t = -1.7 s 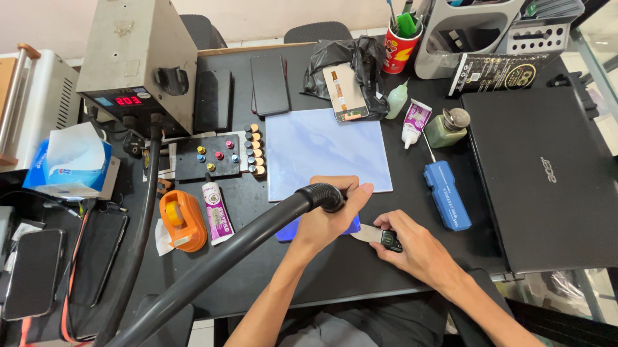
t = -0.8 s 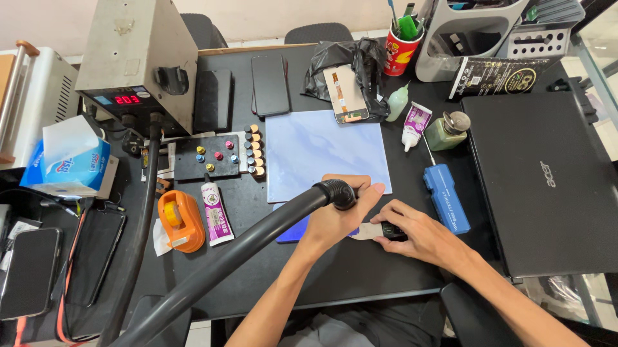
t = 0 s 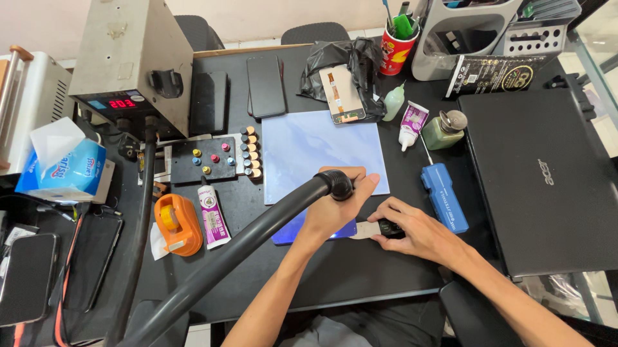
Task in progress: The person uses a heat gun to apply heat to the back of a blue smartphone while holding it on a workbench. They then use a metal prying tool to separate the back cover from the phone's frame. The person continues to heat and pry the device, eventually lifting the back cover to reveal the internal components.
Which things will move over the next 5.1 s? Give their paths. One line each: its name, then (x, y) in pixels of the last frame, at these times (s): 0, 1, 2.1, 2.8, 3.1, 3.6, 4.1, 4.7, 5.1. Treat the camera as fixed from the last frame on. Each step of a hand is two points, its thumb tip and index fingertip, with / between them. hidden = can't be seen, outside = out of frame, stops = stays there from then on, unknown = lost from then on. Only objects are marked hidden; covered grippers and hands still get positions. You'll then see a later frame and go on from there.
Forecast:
black heat gun with hose: (339, 185) (328, 188) (323, 187) (303, 186) (255, 188) (178, 208) (155, 222) (263, 214) (248, 213)
metal prying tool: (376, 229) (370, 211) (375, 205) (376, 207) (392, 216) (403, 220) stops
smartphone body: (309, 227) (309, 227) (309, 227) (309, 227) (309, 227) (300, 228) (290, 240) (334, 253) (331, 247)
blue phone back cover with black inside: (309, 227) (309, 227) (309, 227) (309, 227) (309, 227) (299, 228) (286, 241) (332, 253) (328, 246)
left hand: (377, 177)/(346, 194) (366, 179)/(339, 197) (362, 176)/(333, 196) (345, 172)/(316, 198) (292, 166)/(273, 199) (196, 175)/(186, 218) (159, 189)/(159, 230) (288, 191)/(270, 226) (272, 188)/(255, 224)
right hand: (378, 241)/(373, 219) (371, 221)/(363, 201) (377, 216)/(374, 195) (382, 218)/(384, 203) (397, 231)/(396, 206) (299, 273)/(292, 235) (273, 278)/(267, 230) (348, 293)/(377, 231) (336, 301)/(337, 212)

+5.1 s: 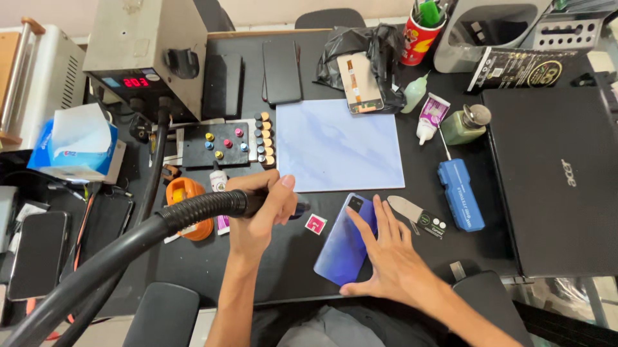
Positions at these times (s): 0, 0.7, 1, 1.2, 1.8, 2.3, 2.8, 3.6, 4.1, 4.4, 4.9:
black heat gun with hose: (263, 202) (280, 204) (272, 208) (275, 210) (262, 211) (283, 210) (359, 227) (360, 216) (340, 193) (330, 186) (350, 217)
smartphone body: (347, 240) (368, 239) (359, 239) (358, 239) (364, 245) (378, 242) stops
blue phone back cover with black inside: (347, 239) (368, 237) (359, 235) (358, 234) (348, 252) (336, 260) (346, 273) (352, 271) (343, 264) (342, 264) (345, 274)
left hand: (288, 179)/(270, 215) (312, 182)/(291, 217) (304, 184)/(283, 220) (309, 187)/(287, 223) (296, 185)/(272, 224) (325, 192)/(295, 228) (407, 227)/(367, 242) (404, 215)/(366, 230) (378, 189)/(344, 206) (367, 183)/(336, 200) (389, 212)/(353, 227)
right hand: (344, 295)/(348, 206) (354, 276)/(393, 226) (363, 274)/(381, 218) (362, 269)/(382, 218) (354, 289)/(359, 244) (340, 325)/(343, 287) (349, 322)/(349, 290) (348, 323)/(356, 286) (351, 319)/(358, 282) (352, 318)/(358, 283) (365, 305)/(369, 283)

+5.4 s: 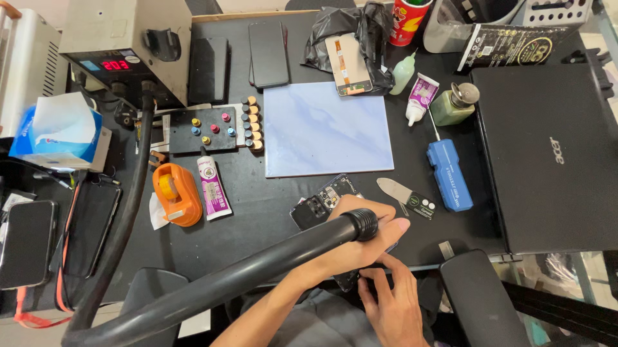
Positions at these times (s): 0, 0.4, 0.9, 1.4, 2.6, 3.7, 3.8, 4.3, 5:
black heat gun with hose: (364, 226) (370, 232) (339, 184) (315, 174) (349, 178) (265, 195) (260, 195) (220, 189) (187, 144)
smartphone body: (353, 209) (353, 209) (363, 224) (353, 221) (328, 200) stops
blue phone back cover with black inside: (326, 241) (326, 238) (336, 247) (337, 248) (331, 234) (329, 232) (328, 233) (323, 238) (369, 145)
left hand: (404, 222)/(365, 239) (407, 231)/(370, 249) (379, 181)/(341, 196) (360, 168)/(319, 184) (390, 175)/(358, 189) (309, 178)/(282, 208) (304, 179)/(276, 209) (265, 168)/(240, 207) (221, 111)/(212, 157)
right hand: (362, 281)/(367, 271) (363, 279)/(372, 267) (364, 278)/(370, 268) (376, 272)/(379, 263) (378, 232)/(378, 217) (380, 239)/(377, 226) (379, 239)/(377, 226) (377, 229)/(371, 224) (417, 174)/(411, 163)

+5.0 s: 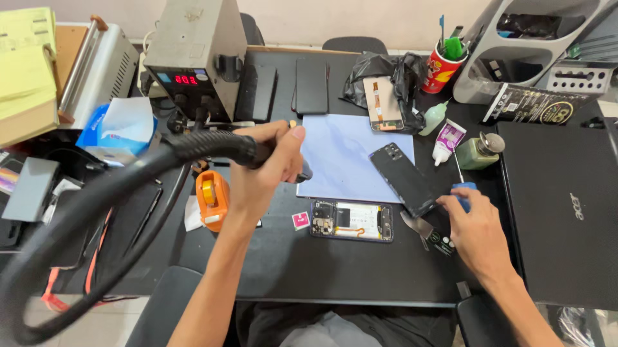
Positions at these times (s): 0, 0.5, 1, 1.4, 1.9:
black heat gun with hose: (267, 157) (302, 159) (350, 79) (332, 57) (251, 83)
left hand: (300, 134)/(284, 170) (341, 171)/(321, 165) (262, 231)/(265, 180) (125, 246)/(146, 247) (171, 283)/(158, 291)
right hand: (447, 211)/(443, 200) (362, 217)/(307, 249) (359, 106)/(332, 121) (323, 97)/(305, 102) (247, 117)/(241, 127)

